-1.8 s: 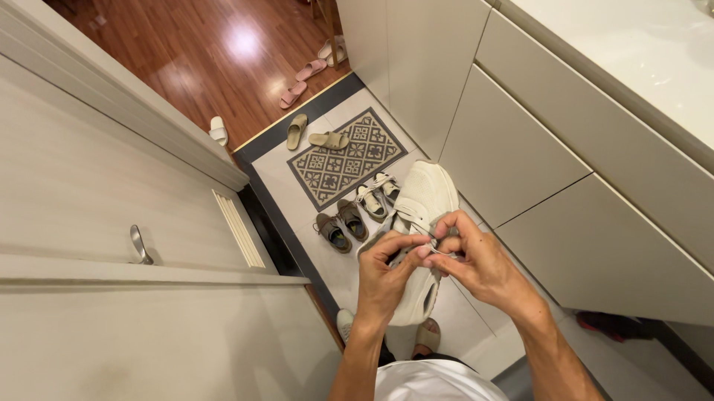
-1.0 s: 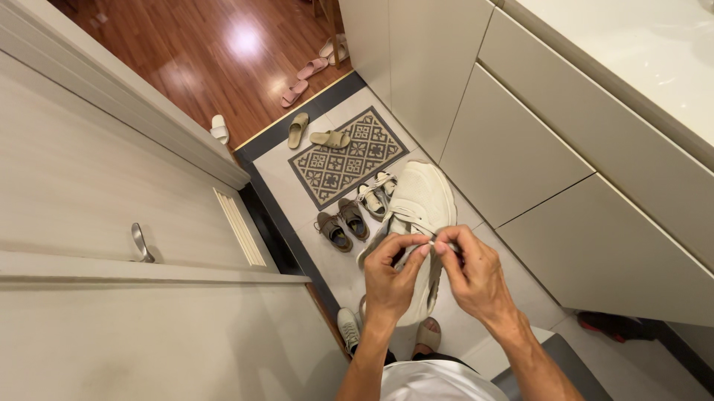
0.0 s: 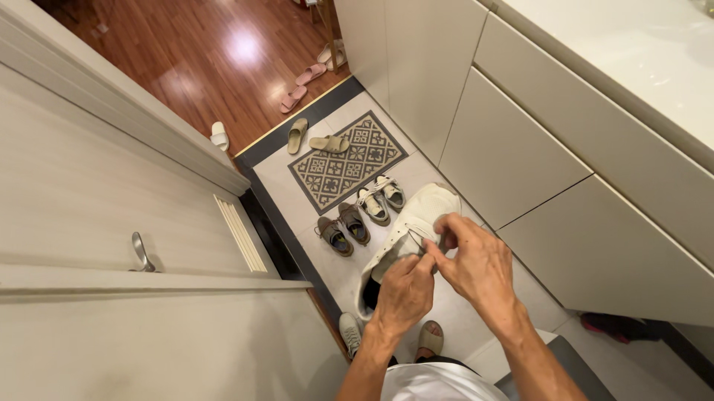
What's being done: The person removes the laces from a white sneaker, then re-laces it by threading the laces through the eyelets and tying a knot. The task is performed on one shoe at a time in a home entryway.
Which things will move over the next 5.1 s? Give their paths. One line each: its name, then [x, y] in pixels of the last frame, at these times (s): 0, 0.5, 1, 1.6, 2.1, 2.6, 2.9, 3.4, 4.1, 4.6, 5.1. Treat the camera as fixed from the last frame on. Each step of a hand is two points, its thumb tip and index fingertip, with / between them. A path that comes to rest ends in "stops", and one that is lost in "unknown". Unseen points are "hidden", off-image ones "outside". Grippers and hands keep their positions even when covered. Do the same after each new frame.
white sneaker: [408, 243] [406, 247] [422, 232] [421, 224] [405, 229] [397, 230] [394, 225] [394, 230] [383, 230] [371, 228] [379, 228]
white shoelace: [422, 243] [428, 247] [422, 239] [442, 235] [429, 240] [427, 244] [434, 231] [421, 241] [407, 227] [440, 214] [407, 237]
left hand: [429, 268]/[432, 253] [426, 268]/[428, 259] [409, 258]/[427, 252] [408, 239]/[415, 230] [399, 241]/[395, 223] [396, 241]/[391, 224] [376, 235]/[381, 222] [389, 241]/[382, 226] [374, 237]/[382, 227] [358, 234]/[363, 223] [374, 236]/[370, 221]
right hand: [425, 243]/[441, 231] [428, 234]/[436, 231] [432, 239]/[438, 235] [446, 238]/[454, 236] [429, 239]/[437, 235] [432, 239]/[437, 239] [482, 234]/[472, 245] [424, 230]/[428, 236] [406, 234]/[414, 220] [479, 208]/[478, 213] [402, 234]/[410, 229]

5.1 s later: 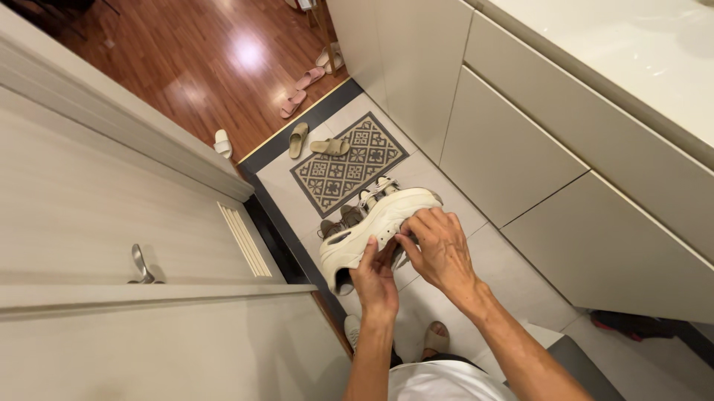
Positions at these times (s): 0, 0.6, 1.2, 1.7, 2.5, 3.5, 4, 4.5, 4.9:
white sneaker: [376, 232] [375, 231] [374, 239] [371, 241] [374, 238] [382, 237] [378, 241] [379, 244] [389, 246]
white shoelace: [403, 241] [424, 255] [409, 254] [412, 251] [416, 254] [415, 255] [412, 257] [410, 253] [418, 267]
left hand: [371, 240]/[368, 226] [368, 239]/[366, 225] [379, 244]/[372, 228] [388, 244]/[374, 229] [392, 243]/[373, 228] [401, 237]/[393, 226] [386, 239]/[386, 234] [381, 243]/[387, 242] [396, 251]/[399, 246]
right hand: [398, 237]/[406, 233] [435, 224]/[446, 216] [411, 233]/[416, 231] [415, 235]/[420, 228] [425, 230]/[426, 228] [420, 240]/[423, 236] [418, 247]/[409, 226] [412, 245]/[413, 217] [420, 237]/[421, 217]

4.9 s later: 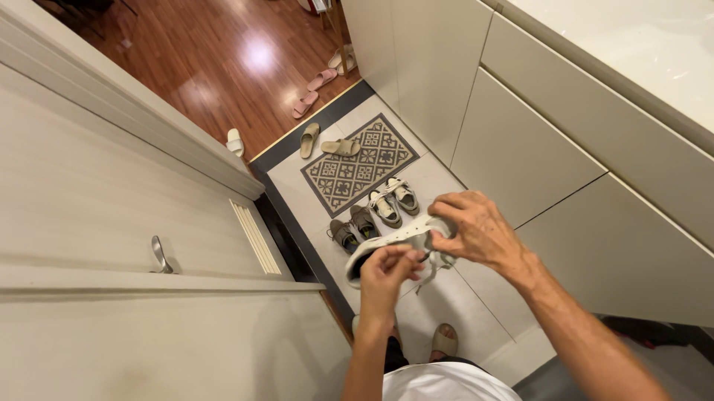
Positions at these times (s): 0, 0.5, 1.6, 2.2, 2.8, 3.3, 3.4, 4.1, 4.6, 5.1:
white sneaker: [402, 243] [423, 255] [429, 263] [420, 267] [423, 273] [411, 272] [412, 269] [415, 278] [416, 279] [428, 271]
white shoelace: [430, 265] [443, 263] [424, 237] [416, 242] [419, 250] [430, 275] [429, 281] [434, 283] [434, 290] [443, 280]
left hand: [408, 248]/[411, 244] [414, 239]/[418, 231] [417, 239]/[420, 232] [408, 244]/[411, 240] [413, 255]/[415, 249] [404, 258]/[406, 255] [402, 258]/[405, 256] [410, 253]/[412, 249] [415, 262]/[420, 260] [431, 260]/[433, 251]
right hand: [432, 235]/[434, 215] [435, 235]/[432, 210] [428, 240]/[433, 237] [420, 248]/[425, 242] [426, 253]/[429, 250] [423, 255]/[422, 238] [424, 259]/[410, 238] [422, 260]/[425, 243] [437, 252]/[441, 248] [457, 253]/[457, 248]

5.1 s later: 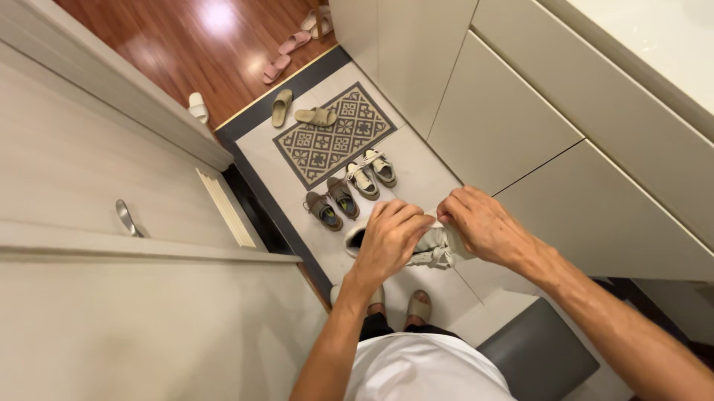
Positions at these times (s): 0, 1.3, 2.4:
white sneaker: [419, 239] [415, 209] [400, 180]
white shoelace: [435, 247] [447, 207] [451, 171]
left hand: [424, 228]/[426, 219] [415, 210]/[433, 199] [405, 189]/[414, 176]
right hand: [448, 221]/[447, 217] [456, 198]/[456, 190] [457, 167]/[458, 158]

